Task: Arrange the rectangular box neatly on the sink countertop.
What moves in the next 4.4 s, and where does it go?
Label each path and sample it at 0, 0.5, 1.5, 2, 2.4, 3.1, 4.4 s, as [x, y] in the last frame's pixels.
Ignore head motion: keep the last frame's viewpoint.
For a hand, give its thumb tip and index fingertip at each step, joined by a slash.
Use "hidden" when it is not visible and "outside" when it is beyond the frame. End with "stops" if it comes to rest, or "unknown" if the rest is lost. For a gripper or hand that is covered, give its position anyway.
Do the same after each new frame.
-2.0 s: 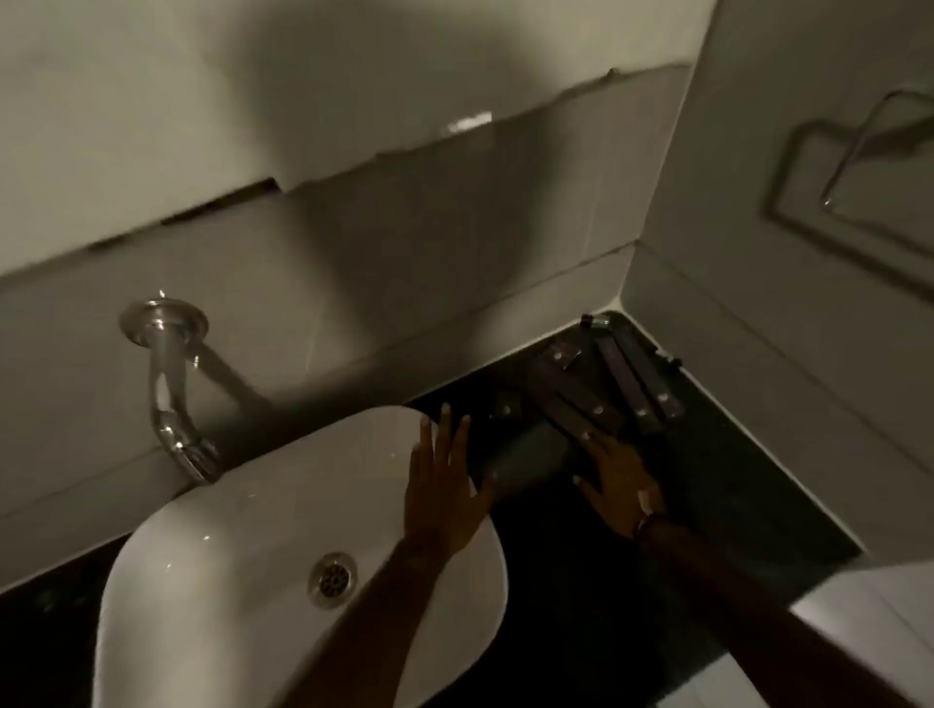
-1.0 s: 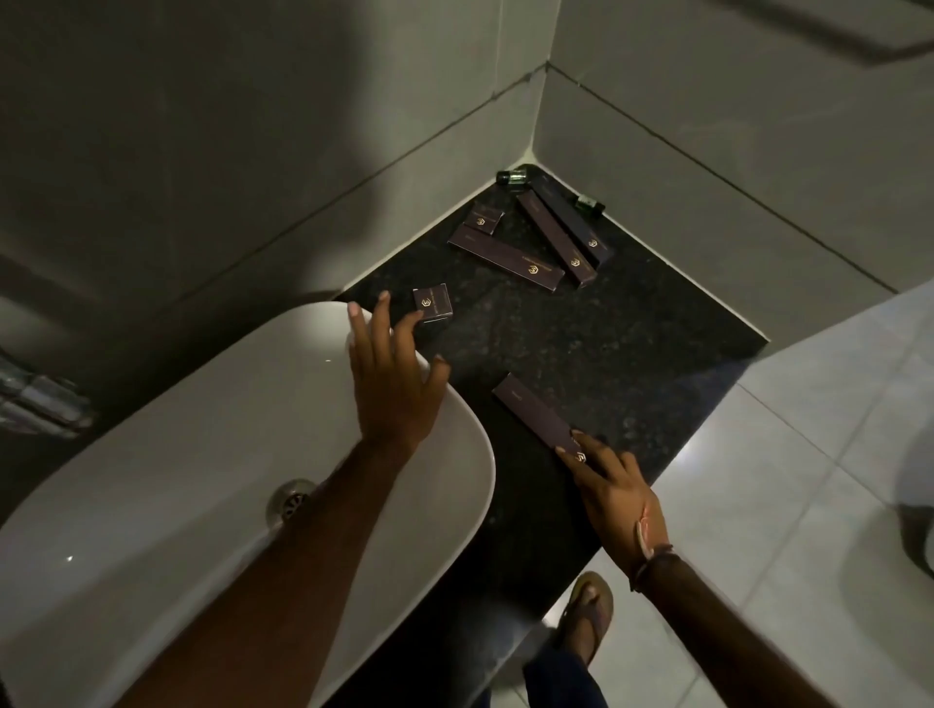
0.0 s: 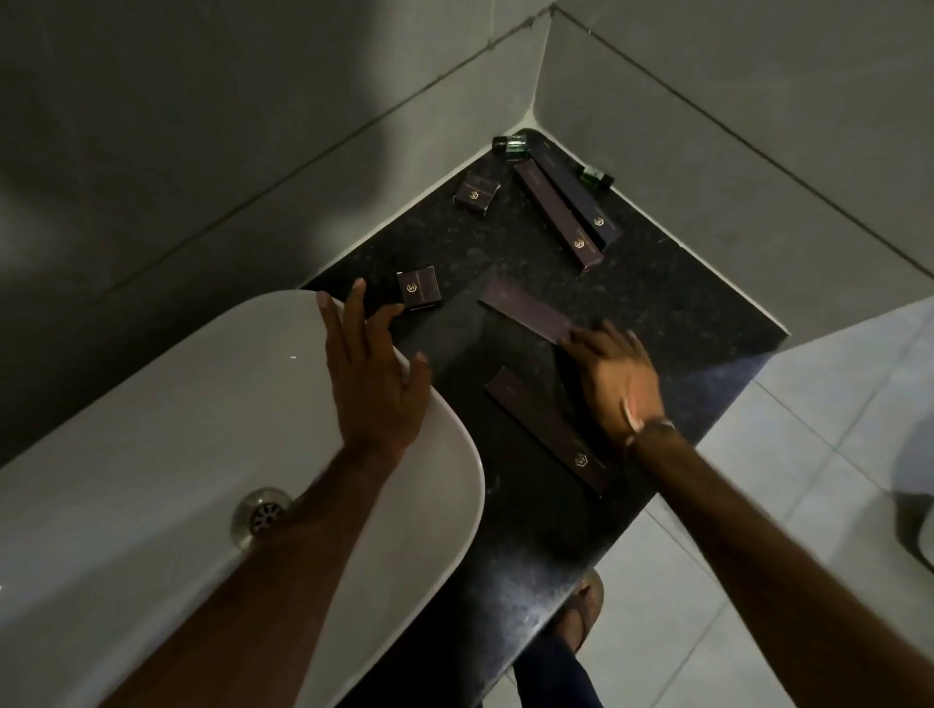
long flat brown box: [540, 318] [585, 380] [587, 395] stops
long narrow brown box: [558, 213] [558, 213] [557, 210] [613, 311] [625, 314] [625, 314] [625, 344]
left hand: [417, 350]/[391, 307] [415, 348]/[390, 308] [412, 349]/[396, 326] stops
right hand: [572, 367]/[563, 335] [612, 449]/[616, 423] [574, 259]/[598, 231] [665, 362]/[673, 335] [616, 458]/[630, 419] [644, 402]/[664, 377] [649, 332]/[677, 303]

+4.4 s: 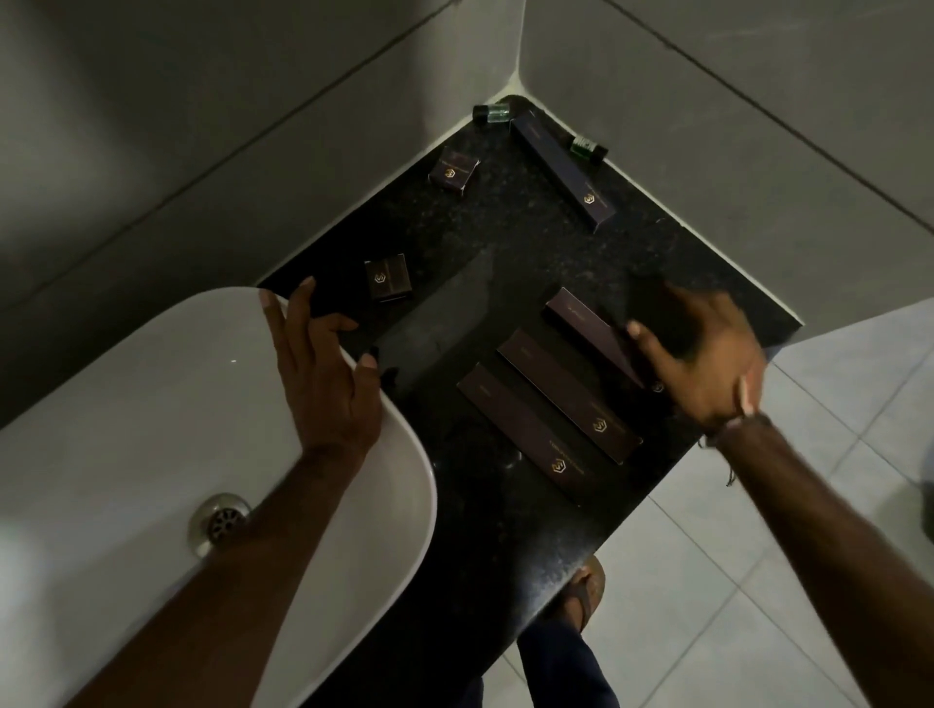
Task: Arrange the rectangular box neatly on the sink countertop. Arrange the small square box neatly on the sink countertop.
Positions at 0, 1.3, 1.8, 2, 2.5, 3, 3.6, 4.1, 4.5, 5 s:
long dark blue box: [563, 169] [645, 313] stops
small square brown box: [387, 276] [387, 276] [387, 276] [385, 277] [394, 294] [434, 337] stops
small square brown box: [454, 171] [454, 171] [454, 171] [454, 171] [454, 171] [454, 171] [454, 171] [441, 175] [475, 287] [465, 301]
right hand: [635, 328]/[671, 293] [692, 369]/[720, 329] [415, 286]/[395, 240] [374, 284]/[417, 236] [390, 320]/[386, 276] [432, 369]/[411, 331] [416, 288]/[420, 236] [429, 201]/[457, 171] [485, 302]/[457, 273] [482, 326]/[436, 263]

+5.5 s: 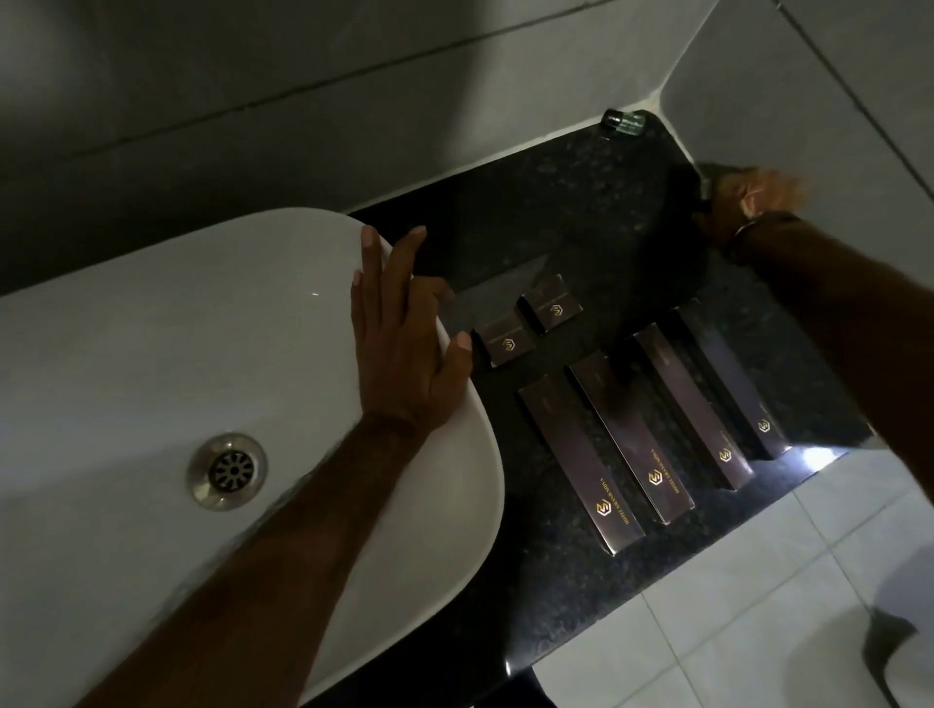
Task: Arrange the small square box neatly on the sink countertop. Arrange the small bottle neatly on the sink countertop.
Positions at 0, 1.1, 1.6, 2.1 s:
small green bottle with black cap: [706, 190] [613, 279] stops
right hand: [693, 214]/[720, 206] [609, 288]/[616, 247] [617, 138]/[630, 104] [637, 200]/[666, 173]

